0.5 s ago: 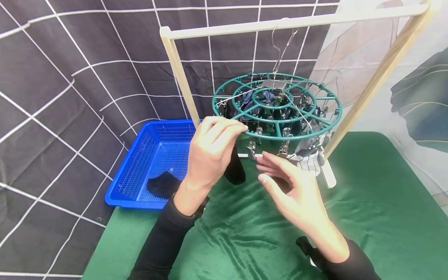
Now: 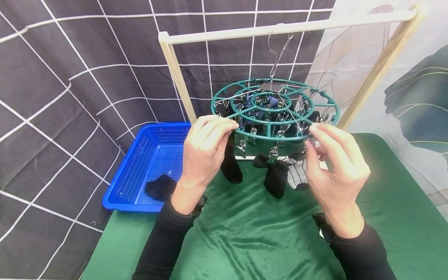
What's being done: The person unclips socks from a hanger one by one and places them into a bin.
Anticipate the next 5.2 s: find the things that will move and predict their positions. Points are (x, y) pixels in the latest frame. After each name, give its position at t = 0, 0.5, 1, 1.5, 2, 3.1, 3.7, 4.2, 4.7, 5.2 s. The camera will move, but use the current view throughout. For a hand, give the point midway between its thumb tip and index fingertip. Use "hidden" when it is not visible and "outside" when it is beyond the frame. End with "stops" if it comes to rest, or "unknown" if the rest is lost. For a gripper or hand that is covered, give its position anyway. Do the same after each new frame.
black sock: (276, 177) (276, 177) (276, 177) (270, 179) (262, 183) (260, 188) (192, 169) (163, 183) (168, 188) (168, 188)
left hand: (236, 125) (234, 131) (257, 165) (270, 164) (265, 165) (270, 169) (184, 152) (147, 171) (179, 148) (254, 135)
right hand: (315, 134) (308, 132) (306, 133) (303, 135) (292, 157) (266, 156) (269, 156) (270, 157) (267, 158) (260, 157)

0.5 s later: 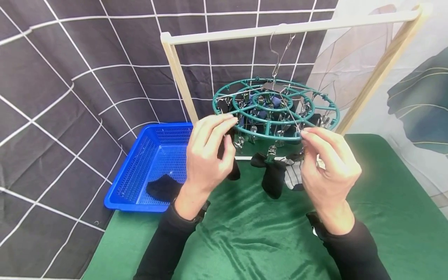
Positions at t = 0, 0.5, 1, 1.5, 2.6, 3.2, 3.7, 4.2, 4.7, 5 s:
black sock: (273, 177) (273, 177) (272, 180) (264, 183) (262, 188) (194, 169) (165, 183) (170, 188) stops
left hand: (236, 131) (259, 165) (271, 165) (266, 166) (272, 169) (186, 152) (149, 171) (180, 148) (255, 135) (251, 129)
right hand: (310, 132) (308, 133) (305, 135) (294, 158) (268, 156) (271, 156) (272, 157) (268, 159) (262, 157) (257, 157)

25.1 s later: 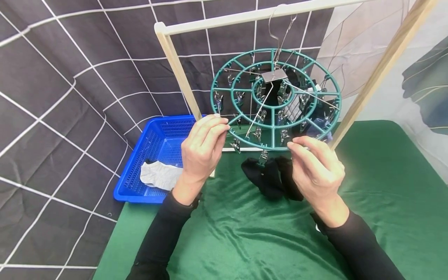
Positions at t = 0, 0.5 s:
left hand: (229, 126) (230, 155)

